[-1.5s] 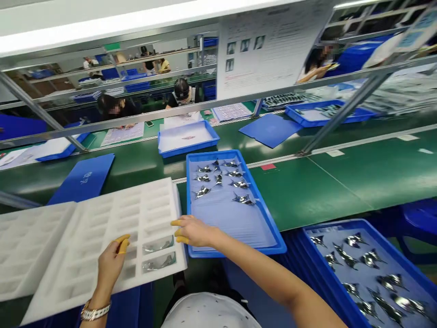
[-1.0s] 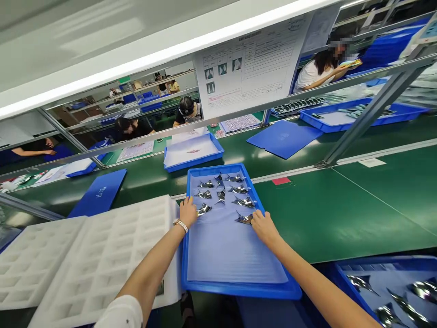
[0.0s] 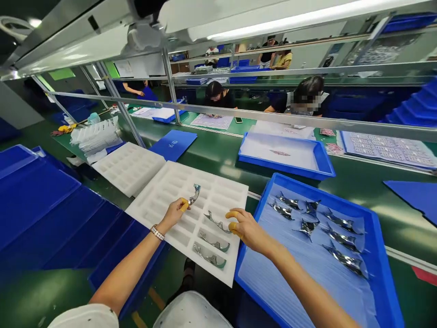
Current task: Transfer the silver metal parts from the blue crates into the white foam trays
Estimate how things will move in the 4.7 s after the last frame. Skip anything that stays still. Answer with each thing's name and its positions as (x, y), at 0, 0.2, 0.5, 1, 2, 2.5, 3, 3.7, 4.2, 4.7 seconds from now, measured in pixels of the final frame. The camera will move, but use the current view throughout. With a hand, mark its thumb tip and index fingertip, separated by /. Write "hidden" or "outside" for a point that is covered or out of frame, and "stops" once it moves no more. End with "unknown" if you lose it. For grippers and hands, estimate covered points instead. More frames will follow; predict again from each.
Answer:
curved silver metal part: (195, 194) (197, 198) (199, 202) (204, 206) (220, 213) stops
curved silver metal part: (308, 228) (308, 228) (308, 228) (308, 228) (308, 228) (308, 228) (309, 226) (199, 184) (212, 185) (218, 192)
curved silver metal part: (347, 261) (347, 261) (347, 261) (347, 261) (347, 261) (347, 261) (343, 252) (318, 248) (319, 275) (327, 271)
translucent white liner sheet: (311, 262) (311, 262) (311, 262) (311, 262) (311, 262) (311, 262) (311, 262) (302, 265) (304, 267) (309, 274)
left hand: (189, 204)/(190, 205) (190, 208)/(191, 210) (190, 210)/(190, 212) (188, 212)/(187, 214) (203, 196)/(208, 197) (241, 190)/(243, 190) (320, 243)/(310, 241) (199, 197)/(197, 200) (209, 197)/(205, 200) (211, 202)/(209, 207)
right hand: (233, 227)/(229, 234) (233, 227)/(230, 235) (231, 228)/(232, 237) (226, 214)/(219, 209) (234, 219)/(228, 221) (298, 230)/(292, 230) (366, 269)/(354, 268) (334, 262)/(329, 262) (347, 288)/(342, 289) (349, 293)/(336, 287)

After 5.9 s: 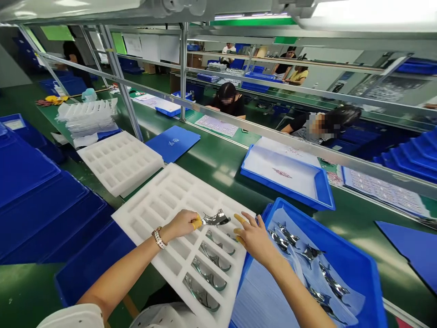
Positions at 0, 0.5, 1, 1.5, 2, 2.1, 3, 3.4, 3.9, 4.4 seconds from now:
curved silver metal part: (215, 219) (235, 216) (229, 218) (229, 218) (232, 221) stops
curved silver metal part: (279, 241) (279, 241) (279, 241) (279, 241) (279, 241) (279, 241) (285, 221) (212, 196) (216, 203) (217, 201)
curved silver metal part: (321, 300) (321, 300) (321, 300) (321, 300) (321, 300) (312, 285) (332, 302) (254, 211) (237, 210) (236, 212)
left hand: (196, 223)/(194, 227) (218, 204)/(217, 210) (211, 205)/(217, 205) (211, 205)/(217, 206) (222, 202)/(224, 200) (245, 210)/(246, 209) (272, 216)/(273, 218) (205, 200)/(206, 201) (204, 205)/(206, 208) (203, 200)/(205, 203)
right hand: (241, 232)/(237, 232) (246, 223)/(243, 222) (242, 224)/(239, 226) (242, 224)/(237, 227) (282, 251)/(275, 243) (326, 285)/(314, 278) outside/(360, 324) (276, 228)/(269, 225) (246, 216)/(243, 217) (236, 200)/(231, 195)

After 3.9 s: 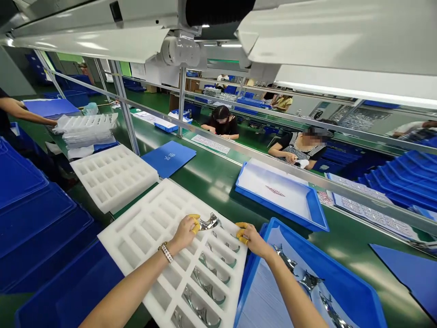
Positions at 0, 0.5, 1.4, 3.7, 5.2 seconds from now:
curved silver metal part: (210, 222) (210, 221) (201, 209) hidden (202, 209)
curved silver metal part: (231, 231) (230, 233) (229, 240) stops
curved silver metal part: (285, 260) (285, 260) (285, 260) (207, 204) (158, 218)
curved silver metal part: (309, 281) (309, 281) (309, 281) (266, 248) (287, 260)
left hand: (197, 225)/(200, 227) (196, 219)/(198, 222) (187, 201)/(191, 196) (213, 220)/(204, 223) (155, 234)/(153, 237)
right hand: (240, 237)/(237, 238) (230, 219)/(225, 214) (215, 212)/(209, 215) (289, 269)/(282, 266) (290, 272)/(286, 269)

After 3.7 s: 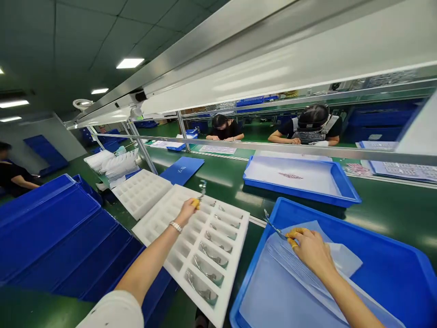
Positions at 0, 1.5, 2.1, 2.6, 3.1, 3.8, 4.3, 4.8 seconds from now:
curved silver metal part: (201, 190) (170, 210) (186, 202) (189, 207) (198, 211) (198, 216) stops
curved silver metal part: (275, 227) (296, 232) (204, 208) (202, 204) (202, 205) stops
left hand: (204, 199)/(200, 204) (167, 218)/(168, 223) (180, 208)/(181, 214) (176, 210)/(174, 213) (188, 200)/(187, 205) (187, 203)/(188, 206) (187, 203)/(190, 205) (186, 200)/(189, 200)
right hand: (294, 237)/(290, 238) (298, 241)/(297, 242) (213, 208)/(211, 213) (202, 199)/(200, 197) (204, 212)/(202, 216) (207, 220)/(204, 218) (210, 217)/(205, 220) unknown

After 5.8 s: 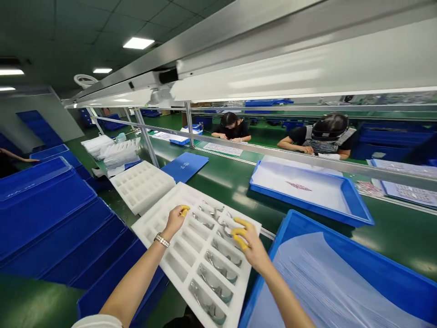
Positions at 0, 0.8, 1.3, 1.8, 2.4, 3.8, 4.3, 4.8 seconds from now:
curved silver metal part: (226, 221) (196, 229) stops
shallow blue plastic crate: (328, 282) (328, 282) (328, 282) (328, 282) outside hidden outside outside
translucent white liner sheet: (321, 290) (321, 290) (321, 290) (321, 290) outside hidden outside outside
left hand: (186, 211)/(190, 209) (187, 219)/(190, 212) (188, 216)/(195, 207) (206, 216)/(208, 213) outside outside outside outside
right hand: (237, 236)/(234, 235) (214, 235)/(208, 237) (212, 237)/(210, 232) outside outside unknown

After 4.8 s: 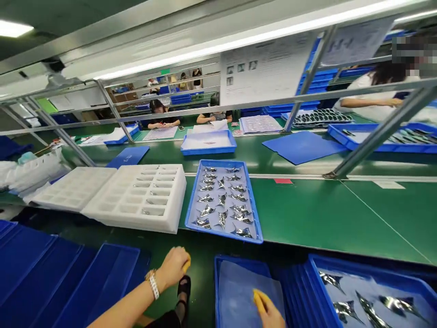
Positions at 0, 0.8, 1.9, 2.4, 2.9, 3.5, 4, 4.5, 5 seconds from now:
curved silver metal part: (202, 222) (208, 227) (117, 193) (123, 194) (125, 191) (134, 201) stops
curved silver metal part: (206, 210) (208, 213) (142, 193) (144, 191) (142, 192) stops
left hand: (188, 261)/(188, 266) (201, 224)/(203, 221) (107, 200)/(111, 202) (113, 199)/(116, 201) (115, 194)/(116, 197) (120, 197)/(124, 196) (134, 180)/(138, 179) (203, 196)/(206, 195) (202, 195)/(204, 193)

